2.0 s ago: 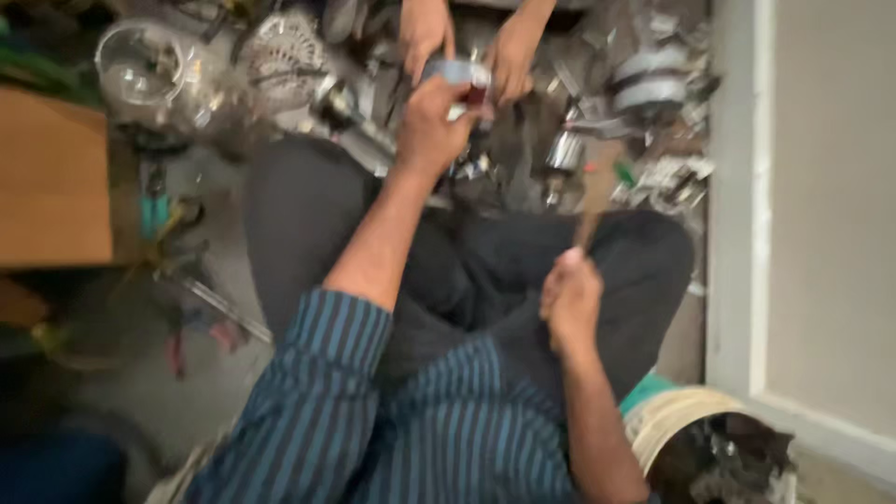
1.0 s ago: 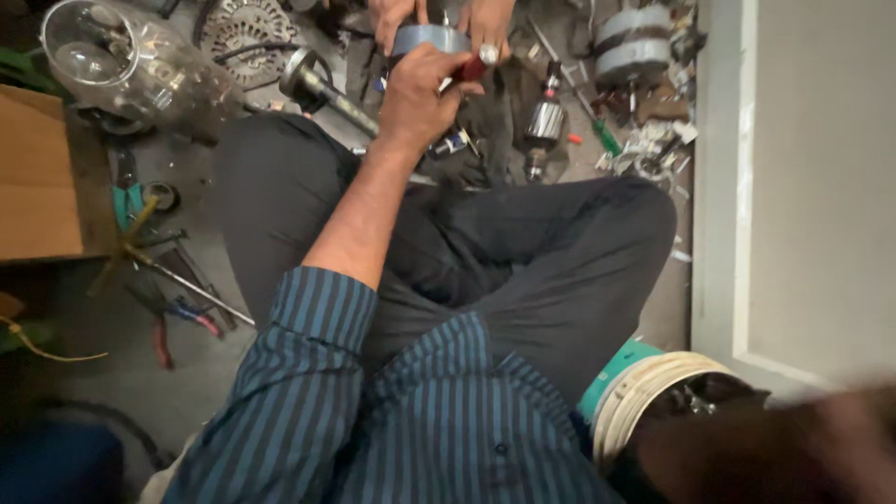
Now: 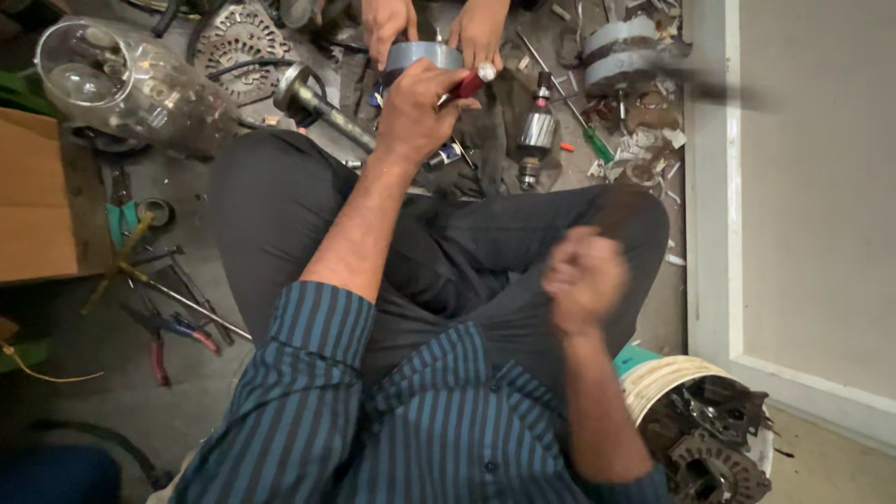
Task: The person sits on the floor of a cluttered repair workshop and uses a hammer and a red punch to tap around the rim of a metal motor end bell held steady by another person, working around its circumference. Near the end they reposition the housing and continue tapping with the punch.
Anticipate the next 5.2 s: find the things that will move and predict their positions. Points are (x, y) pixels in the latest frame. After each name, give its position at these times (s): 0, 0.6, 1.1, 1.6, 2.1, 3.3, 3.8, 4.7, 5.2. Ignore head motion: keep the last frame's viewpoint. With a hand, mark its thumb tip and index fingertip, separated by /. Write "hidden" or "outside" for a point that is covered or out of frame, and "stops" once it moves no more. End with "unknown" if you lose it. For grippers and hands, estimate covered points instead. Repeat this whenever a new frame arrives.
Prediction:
wooden-handled hammer: (644, 168) (526, 170) (589, 193) (665, 187) (552, 187) (583, 186) (592, 193) (703, 243) (545, 189)
red-handled punch: (468, 85) (478, 118) (453, 89) (463, 101) (464, 98) (460, 97) (466, 103) (469, 93) (466, 92)
left hand: (474, 104)/(468, 76) (482, 108)/(491, 92) (467, 105)/(455, 82) (476, 114)/(464, 94) (474, 111)/(467, 89) (469, 113)/(462, 89) (478, 120)/(468, 91) (476, 108)/(471, 80) (477, 98)/(474, 71)
right hand: (614, 234)/(583, 248) (525, 228)/(522, 238) (556, 257)/(537, 272) (613, 273)/(589, 271) (529, 229)/(522, 250) (553, 257)/(537, 271) (562, 266)/(547, 263) (673, 255)/(649, 245) (526, 215)/(520, 234)

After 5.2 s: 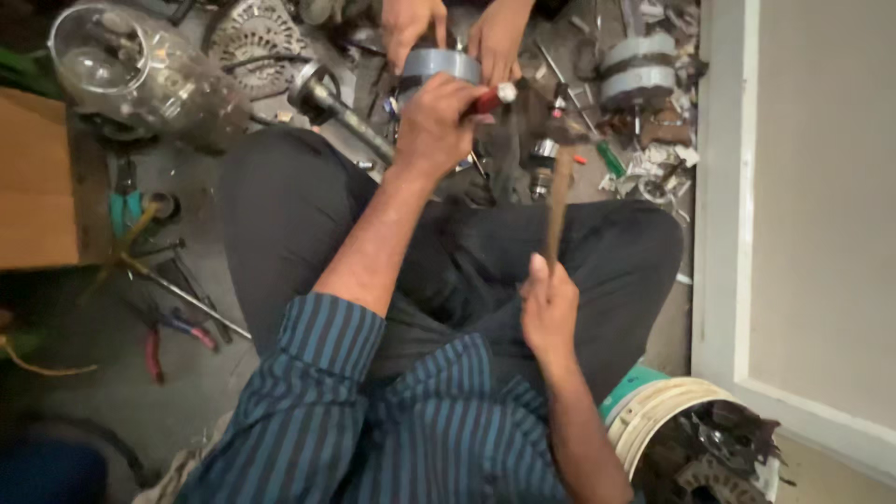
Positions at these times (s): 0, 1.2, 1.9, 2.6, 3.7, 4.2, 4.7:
wooden-handled hammer: (559, 203) hidden (545, 198) (567, 206) (592, 200) (549, 182) hidden
left hand: (494, 108)/(493, 81) (490, 121)/(486, 95) (494, 124)/(491, 96) (494, 124)/(495, 94) (481, 122)/(489, 94) (497, 128)/(499, 99) (494, 125)/(496, 98)
right hand: (538, 228)/(531, 247) outside/(876, 481) (530, 272)/(524, 279) (541, 279)/(532, 282) (554, 261)/(542, 277) (541, 257)/(534, 271) outside

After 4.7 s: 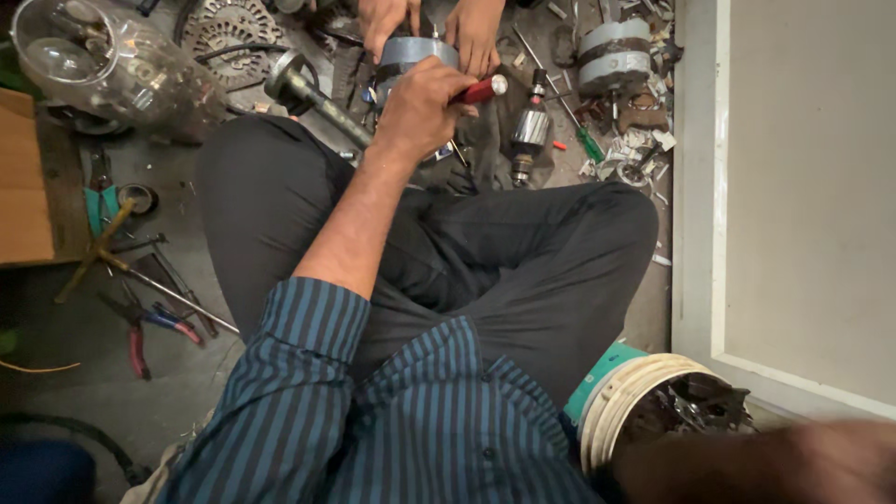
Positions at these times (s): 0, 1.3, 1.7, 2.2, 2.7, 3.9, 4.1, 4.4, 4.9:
wooden-handled hammer: hidden hidden (610, 194) (520, 170) hidden (590, 190) (586, 191) (602, 220) (549, 181)
red-handled punch: (473, 92) (471, 93) (469, 96) (476, 106) (475, 94) (445, 80) (450, 86) (463, 95) (473, 97)
left hand: (471, 111)/(472, 84) (472, 114)/(472, 85) (469, 113)/(476, 88) (470, 117)/(477, 96) (473, 112)/(474, 88) (453, 98)/(446, 69) (455, 103)/(453, 73) (468, 111)/(468, 81) (468, 116)/(478, 83)

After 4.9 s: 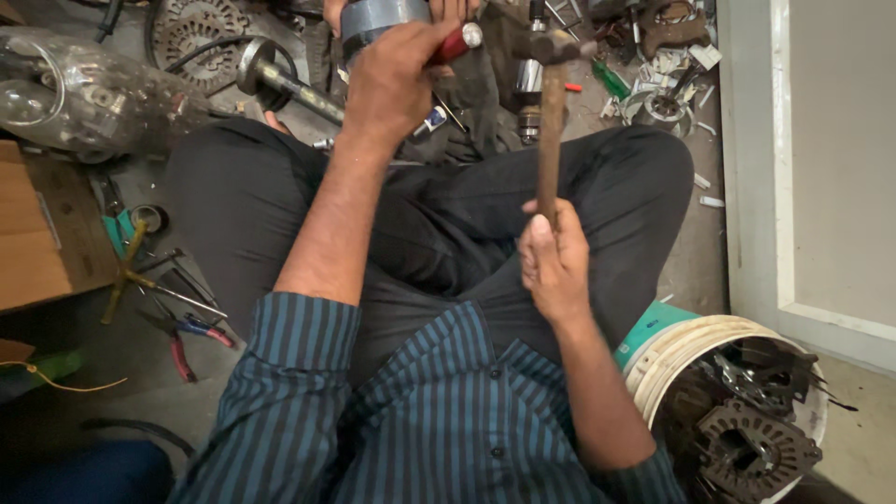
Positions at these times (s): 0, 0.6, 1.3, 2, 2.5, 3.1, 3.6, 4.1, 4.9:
wooden-handled hammer: (550, 133) (550, 130) (549, 127) (546, 126) (539, 114) stops
red-handled punch: (448, 48) (443, 42) (408, 33) (418, 41) (424, 31) stops
left hand: (447, 72)/(449, 30) (443, 66)/(437, 33) (416, 54)/(407, 22) (428, 60)/(421, 25) (434, 48)/(430, 14) (443, 52)/(427, 30) (445, 42)/(423, 27) (444, 42)/(428, 11) (440, 38)/(428, 15)
right hand: (540, 223)/(530, 219) outside (535, 198)/(525, 222) (527, 192)/(524, 217) (521, 180)/(522, 209) (517, 175)/(519, 201) (516, 174)/(517, 201) (517, 171)/(520, 197) (531, 186)/(514, 201)

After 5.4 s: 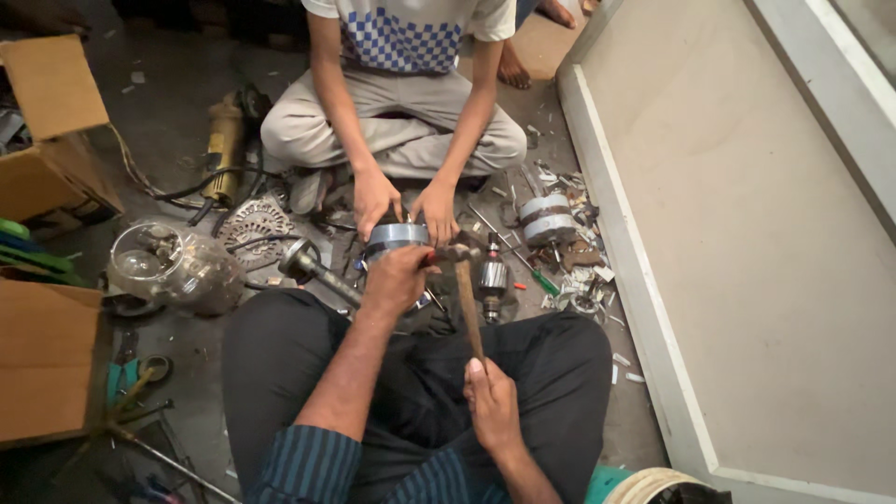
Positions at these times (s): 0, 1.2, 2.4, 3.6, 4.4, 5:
wooden-handled hammer: (468, 305) (508, 333) (484, 326) (487, 319) (527, 322) (513, 317)
right hand: (478, 361)/(470, 383) (508, 390)/(501, 409) (496, 382)/(484, 396) (502, 372)/(490, 386) (518, 374)/(506, 393) (509, 371)/(496, 389)

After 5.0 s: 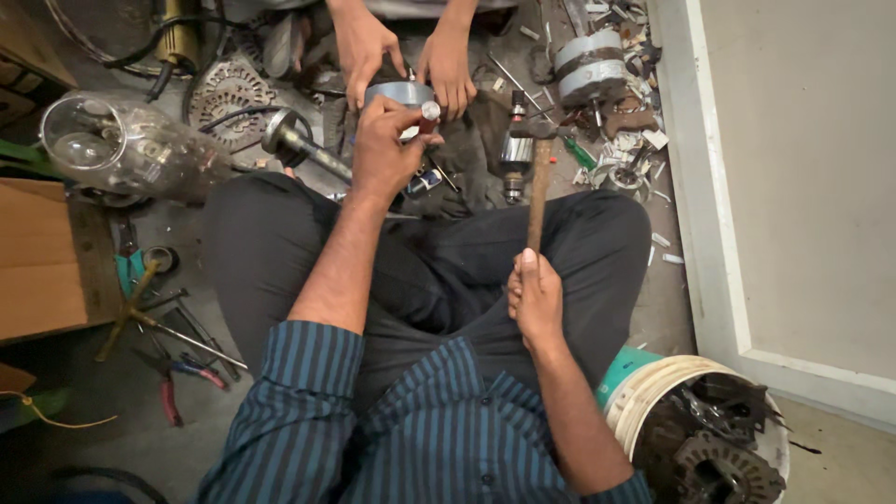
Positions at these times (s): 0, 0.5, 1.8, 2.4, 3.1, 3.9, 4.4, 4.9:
wooden-handled hammer: (538, 193) (524, 194) (740, 394) (534, 203) (743, 243) (607, 207) (495, 182) hidden
red-handled punch: (424, 125) (436, 128) (447, 122) (414, 112) (435, 129) (432, 124) (434, 127) (444, 122)
right hand: (530, 254)/(515, 273) (519, 251)/(508, 270) (673, 334)/(649, 316) (523, 263)/(522, 284) (623, 310)/(610, 298) (567, 273)/(549, 272) (500, 254)/(498, 272) (785, 389)/(733, 360)

